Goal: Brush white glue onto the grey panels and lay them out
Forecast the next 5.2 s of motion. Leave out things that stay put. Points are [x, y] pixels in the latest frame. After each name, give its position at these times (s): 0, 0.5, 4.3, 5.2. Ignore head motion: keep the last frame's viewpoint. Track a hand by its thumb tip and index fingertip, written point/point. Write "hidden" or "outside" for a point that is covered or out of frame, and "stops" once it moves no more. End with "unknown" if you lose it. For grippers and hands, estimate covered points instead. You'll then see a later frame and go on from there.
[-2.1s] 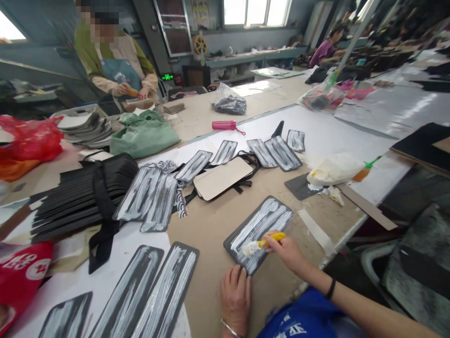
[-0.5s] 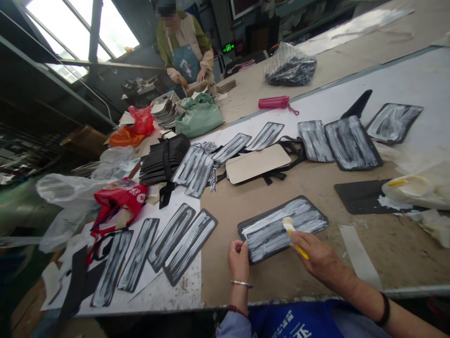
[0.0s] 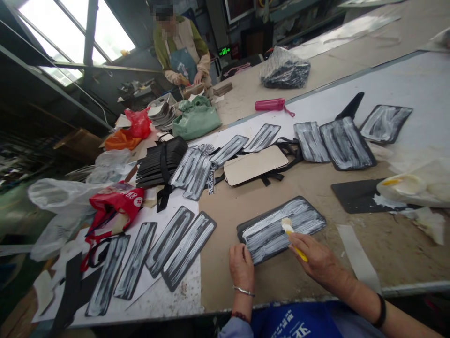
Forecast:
yellow-handled glue brush: [295, 240] [294, 241] [425, 183] [426, 228]
grey rounded rectangular panel: [281, 229] [281, 230] [434, 141] [434, 141]
right hand: [294, 247]/[285, 239] [293, 248]/[284, 239] [433, 186]/[421, 186] [441, 219]/[423, 231]

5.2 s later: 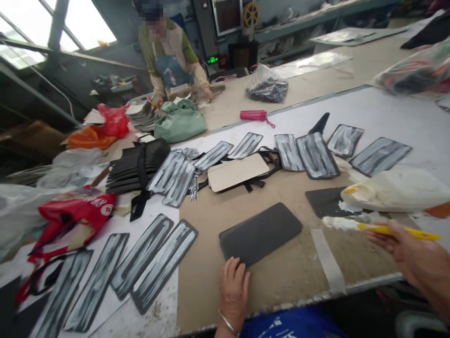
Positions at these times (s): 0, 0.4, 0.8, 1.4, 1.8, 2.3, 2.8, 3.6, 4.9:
yellow-handled glue brush: [376, 229] [261, 237] [235, 238] [256, 226] [289, 217] [305, 213] [232, 252] [244, 268] [295, 246]
left hand: [243, 273]/[246, 266] [234, 268]/[241, 262] [233, 268]/[238, 262] [239, 264]/[240, 253] [240, 264]/[241, 254] [239, 264]/[241, 254] [226, 272]/[229, 266] stops
right hand: [386, 221]/[374, 232] [263, 231]/[261, 232] [234, 232]/[238, 233] [258, 221]/[259, 223] [291, 212]/[290, 214] [306, 209]/[304, 211] [234, 258]/[227, 250] [245, 264]/[244, 264] [292, 249]/[287, 240]

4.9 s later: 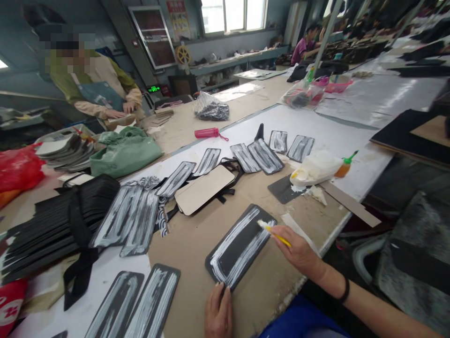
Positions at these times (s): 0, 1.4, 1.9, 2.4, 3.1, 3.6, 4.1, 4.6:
yellow-handled glue brush: [275, 235] [243, 253] [266, 220] [269, 212] [269, 217] [274, 227] [269, 235] [270, 236]
left hand: [225, 301]/[229, 289] [224, 299]/[229, 289] [223, 301]/[229, 290] [225, 300]/[229, 289] [227, 297]/[230, 289] [230, 296]/[230, 286] [218, 290]/[216, 280] [220, 276]/[222, 277]
right hand: [274, 239]/[267, 233] [245, 250]/[242, 249] [264, 218]/[264, 219] [267, 208]/[267, 211] [271, 223]/[263, 220] [275, 233]/[267, 232] [271, 241]/[264, 238] [273, 241]/[265, 237]

